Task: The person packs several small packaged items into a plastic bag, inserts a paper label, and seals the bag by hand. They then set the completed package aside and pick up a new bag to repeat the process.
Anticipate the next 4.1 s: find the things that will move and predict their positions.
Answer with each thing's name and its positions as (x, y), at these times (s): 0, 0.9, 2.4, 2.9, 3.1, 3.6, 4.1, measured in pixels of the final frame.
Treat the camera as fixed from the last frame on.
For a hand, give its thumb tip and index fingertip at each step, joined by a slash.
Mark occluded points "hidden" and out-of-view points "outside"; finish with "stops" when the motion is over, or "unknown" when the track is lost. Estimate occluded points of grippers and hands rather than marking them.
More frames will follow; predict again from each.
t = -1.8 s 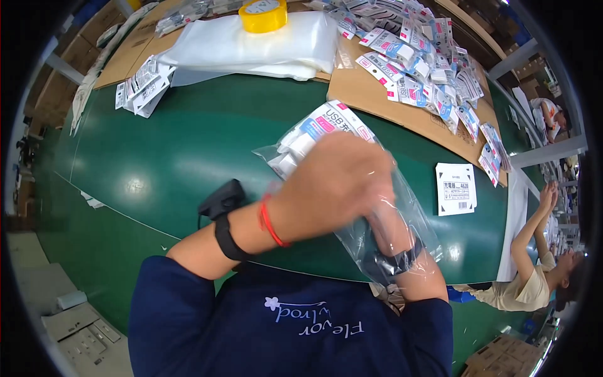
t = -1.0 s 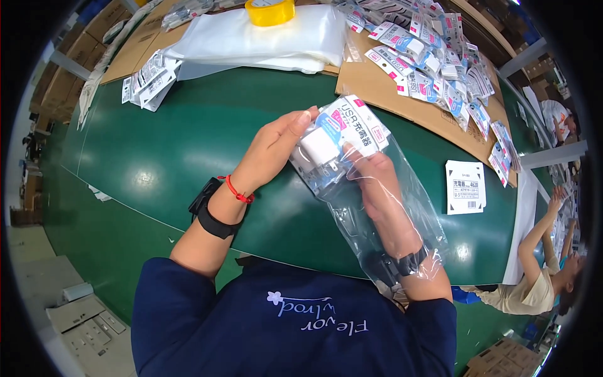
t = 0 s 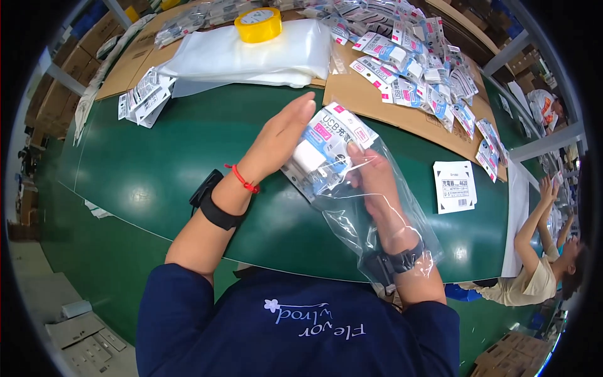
clear plastic bag: (358, 188) (356, 182) (370, 199) stops
bunch of packaged USB chargers: (327, 151) (278, 125) (280, 133) stops
bunch of packaged USB chargers: hidden hidden (377, 144) (397, 153) (398, 149) (324, 154) (321, 152)
left hand: (309, 109)/(309, 98) (339, 176)/(337, 127) (358, 131)/(369, 130) (380, 185)/(383, 153) (342, 147)/(344, 118) (301, 130)/(306, 92) (301, 133)/(299, 92)
right hand: (347, 147)/(344, 156) (458, 174)/(451, 172) (397, 151)/(410, 103) (419, 167)/(417, 134) (402, 179)/(405, 141) (374, 144)/(362, 114) (359, 132)/(358, 109)

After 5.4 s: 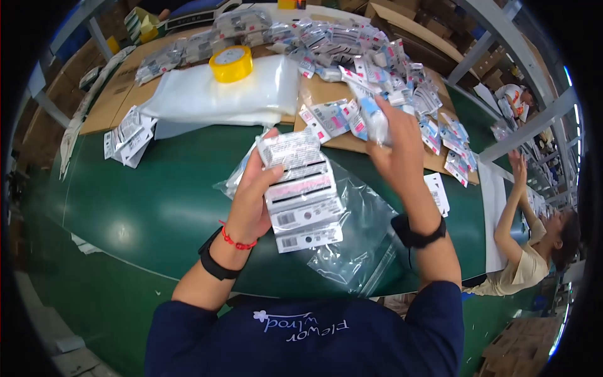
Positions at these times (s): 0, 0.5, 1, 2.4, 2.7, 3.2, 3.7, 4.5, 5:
clear plastic bag: (344, 226) (344, 226) (344, 226) (327, 203) (314, 204) (307, 202) (312, 207) (313, 207) (307, 203)
bunch of packaged USB chargers: (300, 188) (320, 188) (331, 188) (376, 245) (367, 241) (329, 214) (306, 208) (296, 183) (290, 197)
bunch of packaged USB chargers: hidden (369, 125) (369, 125) (369, 125) (369, 125) (369, 125) (369, 125) (367, 124) (255, 153)
left hand: (281, 167)/(279, 133) (318, 160)/(314, 136) (325, 163)/(317, 125) (373, 266)/(373, 259) (360, 301)/(353, 298) (378, 291)/(377, 304) (374, 302)/(367, 315) (325, 227)/(326, 183) (284, 168)/(289, 147)
right hand: (376, 138)/(378, 102) (328, 230)/(306, 194) (354, 193)/(359, 154) (373, 247)/(365, 228) (368, 232)/(359, 213) (343, 207)/(339, 195) (327, 213)/(320, 218) (386, 148)/(382, 128) (314, 173)/(300, 142)

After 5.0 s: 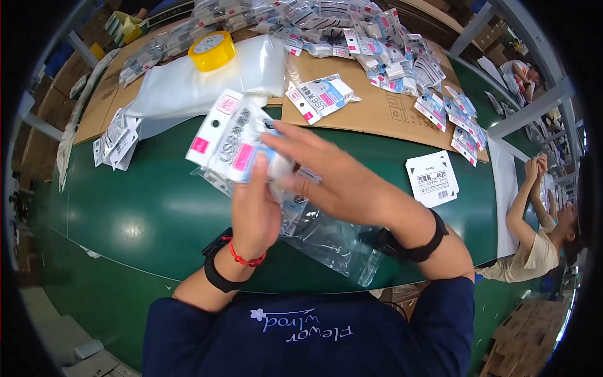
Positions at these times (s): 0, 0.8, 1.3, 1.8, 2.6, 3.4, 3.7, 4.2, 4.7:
clear plastic bag: (311, 221) (311, 221) (311, 221) (311, 221) (318, 197) (296, 191) (292, 193) (294, 192) (321, 209)
bunch of packaged USB chargers: (219, 179) (219, 179) (219, 179) (219, 179) (219, 179) (219, 179) (219, 179) (219, 179) (251, 159)
bunch of packaged USB chargers: (240, 143) (287, 160) (344, 193) (363, 211) (385, 241) (317, 207) (322, 203) (291, 185) (297, 187)
left hand: (267, 160)/(274, 134) (267, 168)/(267, 145) (326, 202)/(325, 175) (358, 210)/(356, 191) (361, 242)/(362, 238) (363, 276)/(377, 261) (359, 279)/(374, 266) (349, 247)/(356, 207) (307, 206)/(311, 167)
right hand: (303, 161)/(285, 128) (375, 114)/(366, 95) (391, 176)/(362, 160) (383, 205)/(386, 178) (380, 225)/(372, 214) (338, 194)/(334, 181) (352, 199)/(341, 202) (353, 226)/(344, 225) (460, 241)/(454, 246)

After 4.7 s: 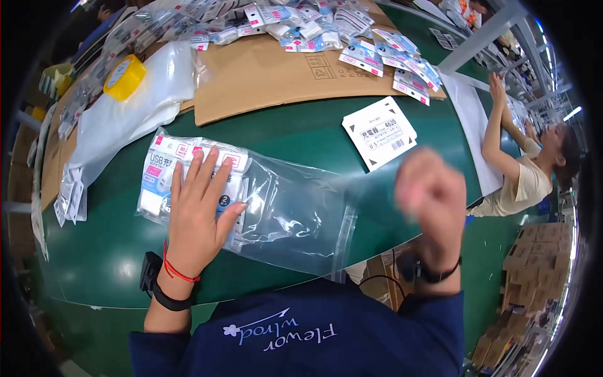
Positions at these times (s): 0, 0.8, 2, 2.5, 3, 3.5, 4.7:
clear plastic bag: (250, 203) (247, 204) (231, 199) (215, 194) (216, 189) (217, 190) (260, 204)
bunch of packaged USB chargers: (165, 176) (159, 180) (161, 176) (151, 176) (151, 168) hidden hidden
bunch of packaged USB chargers: (219, 188) (201, 186) (207, 189) (205, 218) (203, 210) (212, 213) (232, 190)
white paper label: (380, 133) (323, 137) (290, 198) (236, 181) (213, 169) (200, 165) (187, 175)
left hand: (238, 203)/(228, 162) (274, 208)/(268, 153) (131, 164)/(126, 149) (135, 158)/(137, 148) (142, 155)/(158, 148) (149, 154)/(161, 143) (319, 275)/(319, 274)
right hand: (419, 199)/(415, 206) (357, 143)/(353, 114) (326, 199)/(324, 197) (285, 192)/(279, 195) (265, 176)/(263, 181) (244, 178)/(246, 175) (342, 279)/(340, 271)

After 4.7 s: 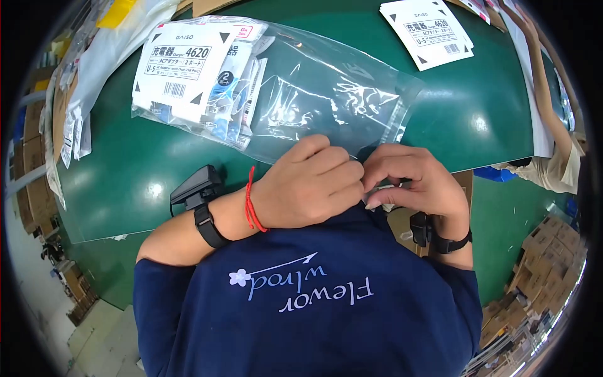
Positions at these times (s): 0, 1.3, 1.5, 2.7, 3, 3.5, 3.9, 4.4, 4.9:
clear plastic bag: (273, 94) (269, 93) (257, 87) (204, 111) (166, 91) (161, 72) (177, 63) (192, 63) (181, 77)
white paper label: (181, 69) (181, 69) (181, 69) (189, 81) (173, 63) (185, 51) (198, 46) (212, 49) (203, 49)
left hand: (345, 191)/(345, 190) (270, 155)/(267, 143) (269, 155)/(268, 142) (232, 178)/(234, 157) (176, 136)/(197, 124) (111, 62)/(137, 42) (126, 43)/(145, 28) (151, 44)/(150, 37) (146, 57)/(164, 50)
right hand: (373, 202)/(372, 190) (551, 159)/(555, 155) (427, 29)/(414, 5) (286, 149)/(251, 148) (227, 98)/(218, 113) outside outside outside (184, 17)/(176, 3)

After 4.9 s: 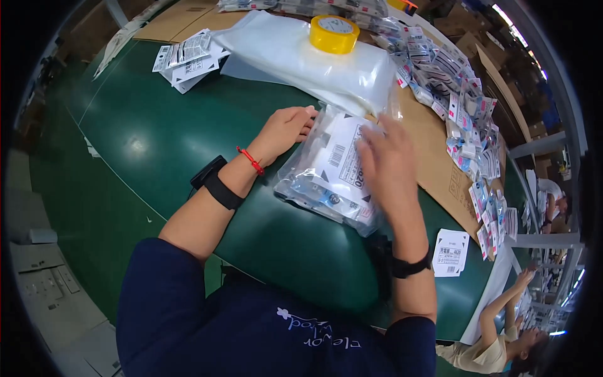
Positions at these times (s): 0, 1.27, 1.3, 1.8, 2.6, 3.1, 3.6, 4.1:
clear plastic bag: (330, 172) (332, 168) (326, 156) outside outside stops
white paper label: (344, 158) (346, 160) (340, 144) hidden hidden hidden hidden hidden
clear plastic bag: hidden hidden hidden (324, 68) (324, 65) (346, 81) (345, 187) (364, 193)
left hand: (311, 110)/(319, 117) (326, 141)/(335, 135) (321, 124)/(332, 123) (305, 2)/(295, 1) (343, 52)/(334, 53) (362, 89)/(363, 84) (329, 185)/(342, 158) (375, 251)/(400, 234)
right hand: (374, 142)/(379, 125) (408, 183)/(412, 161) (409, 182)/(412, 162) (402, 183)/(404, 167) (391, 184)/(396, 164) (401, 178)/(399, 162) (410, 239)/(425, 218) (515, 234)/(522, 236)

